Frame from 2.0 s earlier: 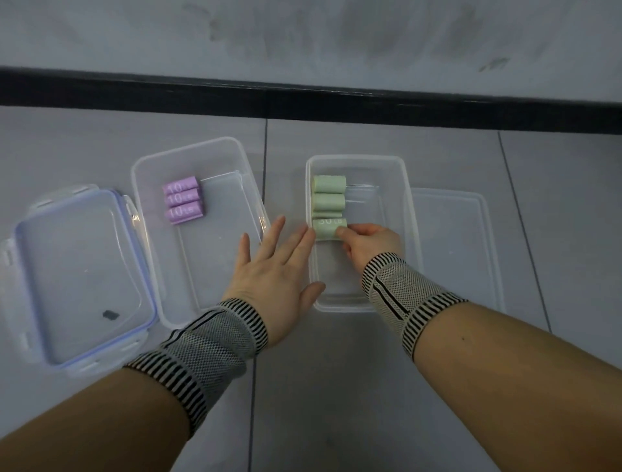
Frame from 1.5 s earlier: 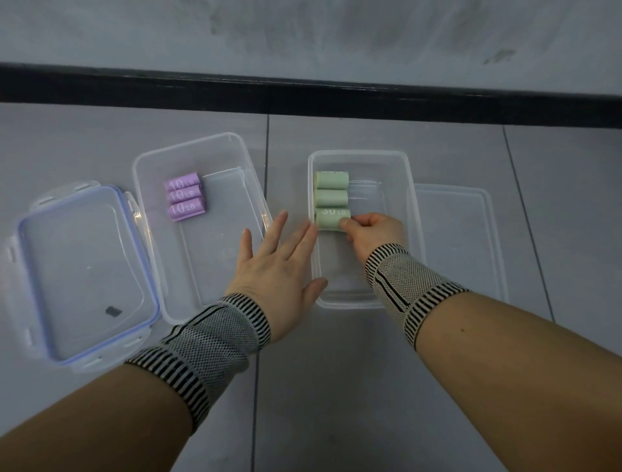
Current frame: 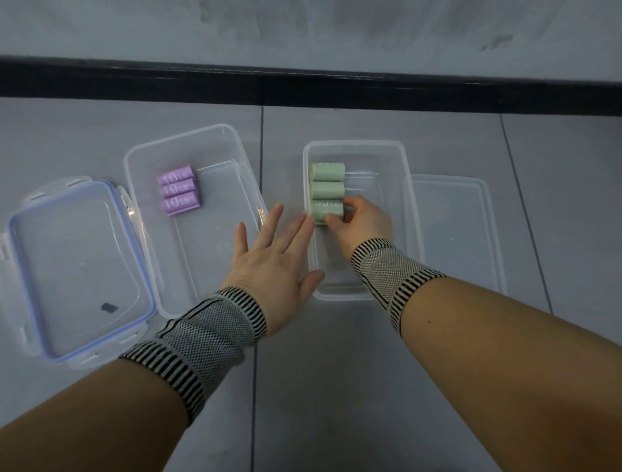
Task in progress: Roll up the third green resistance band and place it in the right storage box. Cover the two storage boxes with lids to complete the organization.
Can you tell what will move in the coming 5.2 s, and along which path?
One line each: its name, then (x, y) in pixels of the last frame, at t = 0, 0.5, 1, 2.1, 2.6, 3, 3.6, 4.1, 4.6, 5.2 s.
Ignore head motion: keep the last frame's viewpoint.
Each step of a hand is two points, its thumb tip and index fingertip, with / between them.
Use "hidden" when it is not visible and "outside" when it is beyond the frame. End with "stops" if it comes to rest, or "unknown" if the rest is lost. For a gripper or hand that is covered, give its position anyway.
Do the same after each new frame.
plain translucent lid: (456, 236) (456, 236) (456, 236) (461, 241) (487, 209) (431, 218) (409, 219) (358, 220) (352, 226) (370, 218)
left hand: (322, 263)/(308, 206) (321, 263)/(307, 207) (321, 263)/(307, 207) (447, 297)/(440, 238) (447, 251)/(437, 191) (389, 241)/(373, 197) (346, 256)/(348, 210) (308, 251)/(308, 217) (292, 271)/(284, 222) (334, 267)/(315, 240)
right hand: (327, 210)/(338, 200) (322, 216)/(337, 198) (325, 215)/(344, 196) (448, 294)/(508, 250) (493, 220)/(487, 218) (408, 251)/(392, 229) (423, 235)/(443, 210) (397, 223)/(408, 196) (394, 238)/(405, 215) (423, 225)/(424, 211)

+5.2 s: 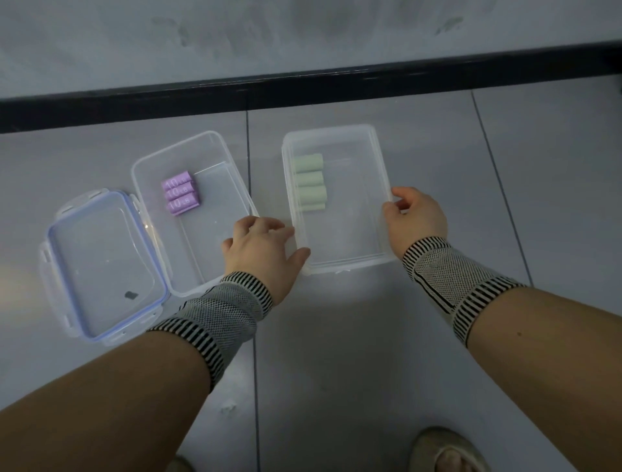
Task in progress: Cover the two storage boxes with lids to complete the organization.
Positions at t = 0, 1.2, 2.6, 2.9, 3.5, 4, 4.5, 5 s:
rolled green resistance band: (312, 195) (312, 195) (312, 195) (312, 195) (302, 143) (302, 133) stops
deep clear storage box with green bands: (337, 202) (337, 202) (337, 202) (337, 206) (327, 151) (325, 139) (330, 135) (330, 135)
plain translucent lid: (340, 199) (336, 200) (337, 202) (338, 202) (327, 144) (325, 131) stops
left hand: (309, 242)/(294, 222) (326, 220)/(303, 174) (329, 226)/(302, 176) (317, 263)/(306, 212) (298, 196)/(295, 154) (297, 180)/(294, 141) (205, 229)/(189, 182) (50, 329)/(21, 298)
right hand: (389, 200)/(392, 188) (384, 206)/(387, 175) (341, 230)/(359, 179) (358, 257)/(365, 212) (345, 193)/(351, 154) (342, 178)/(348, 139) (252, 219)/(242, 171) (76, 325)/(66, 273)

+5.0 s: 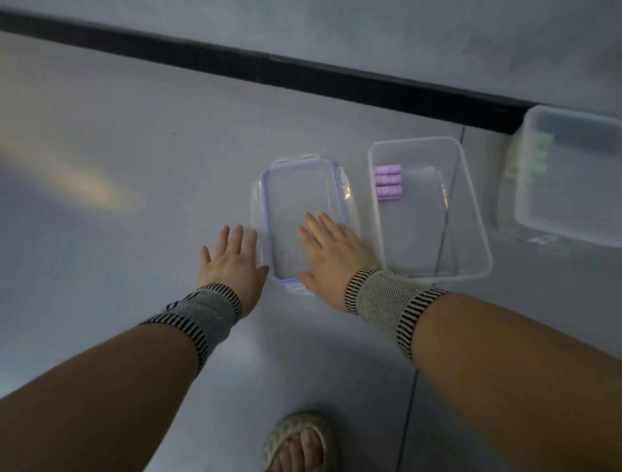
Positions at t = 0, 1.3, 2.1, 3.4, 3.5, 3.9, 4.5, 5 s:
blue-rimmed clip lid: (305, 222) (364, 172) (415, 203) (418, 201) (418, 199) (424, 207) (413, 209) (416, 211)
left hand: (265, 260)/(249, 225) (362, 236)/(344, 179) (395, 259)/(400, 218) (387, 247)/(375, 207) (387, 245)/(374, 205) (394, 251)/(376, 210) (369, 225)/(351, 205) (371, 227)/(353, 206)
right hand: (299, 267)/(301, 220) (416, 182)/(417, 127) (468, 249)/(486, 223) (473, 249)/(481, 221) (473, 248)/(482, 219) (478, 255)/(489, 225) (472, 239)/(488, 223) (473, 243)/(482, 222)

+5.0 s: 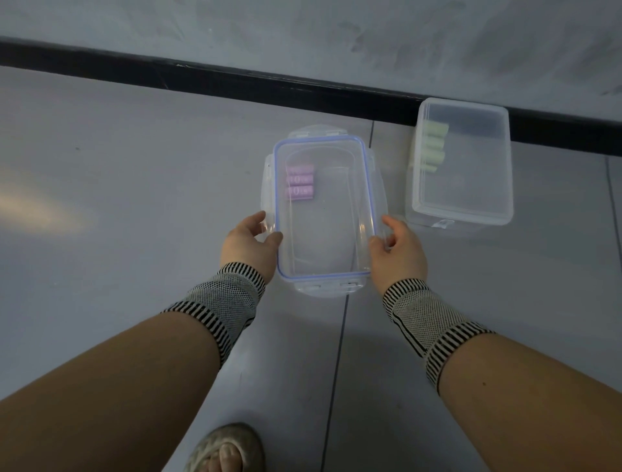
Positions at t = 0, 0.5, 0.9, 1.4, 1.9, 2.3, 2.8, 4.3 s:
left hand: (276, 229)/(260, 210) (302, 225)/(280, 187) (310, 231)/(281, 193) (293, 187)/(271, 169) (322, 211)/(298, 173) (323, 212)/(305, 173) (287, 186)/(276, 183) (324, 293)/(302, 221)
right hand: (375, 234)/(384, 213) (372, 236)/(379, 216) (335, 222)/(361, 185) (331, 227)/(359, 188) (337, 222)/(360, 187) (361, 208)/(373, 183) (339, 188)/(356, 156) (328, 286)/(335, 226)

